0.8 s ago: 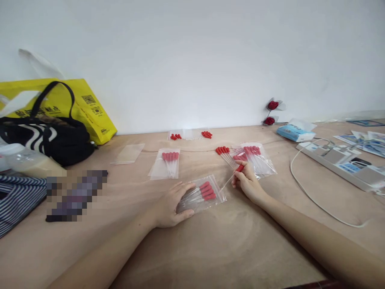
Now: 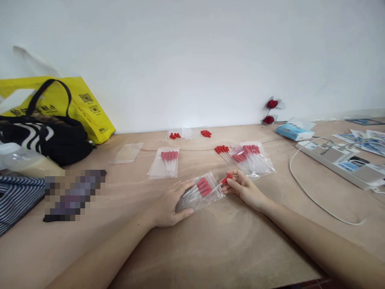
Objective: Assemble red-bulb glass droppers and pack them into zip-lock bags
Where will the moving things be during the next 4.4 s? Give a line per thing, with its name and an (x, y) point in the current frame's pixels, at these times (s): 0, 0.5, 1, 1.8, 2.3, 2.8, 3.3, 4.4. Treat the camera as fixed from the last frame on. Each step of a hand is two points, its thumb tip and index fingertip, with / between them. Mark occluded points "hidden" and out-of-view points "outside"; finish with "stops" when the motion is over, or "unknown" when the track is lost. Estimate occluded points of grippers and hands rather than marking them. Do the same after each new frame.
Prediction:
zip-lock bag of red-bulb droppers: (200, 193) (198, 194) (198, 194) (172, 178) (151, 175) stops
red-bulb glass dropper: (220, 184) (205, 199) hidden hidden hidden hidden hidden hidden
empty clear zip-lock bag: (128, 153) (128, 153) (128, 153) (128, 153) (129, 153) (149, 170) (184, 200) hidden
left hand: (191, 211)/(196, 185) (191, 211)/(195, 185) (192, 210)/(196, 185) (170, 162)/(167, 165) (140, 156)/(135, 155) unknown
right hand: (228, 179)/(227, 176) (218, 195)/(214, 194) (214, 194)/(218, 197) (217, 180)/(216, 173) (218, 182)/(217, 169) (219, 183)/(215, 170) (218, 184)/(214, 174) (216, 195)/(211, 195)

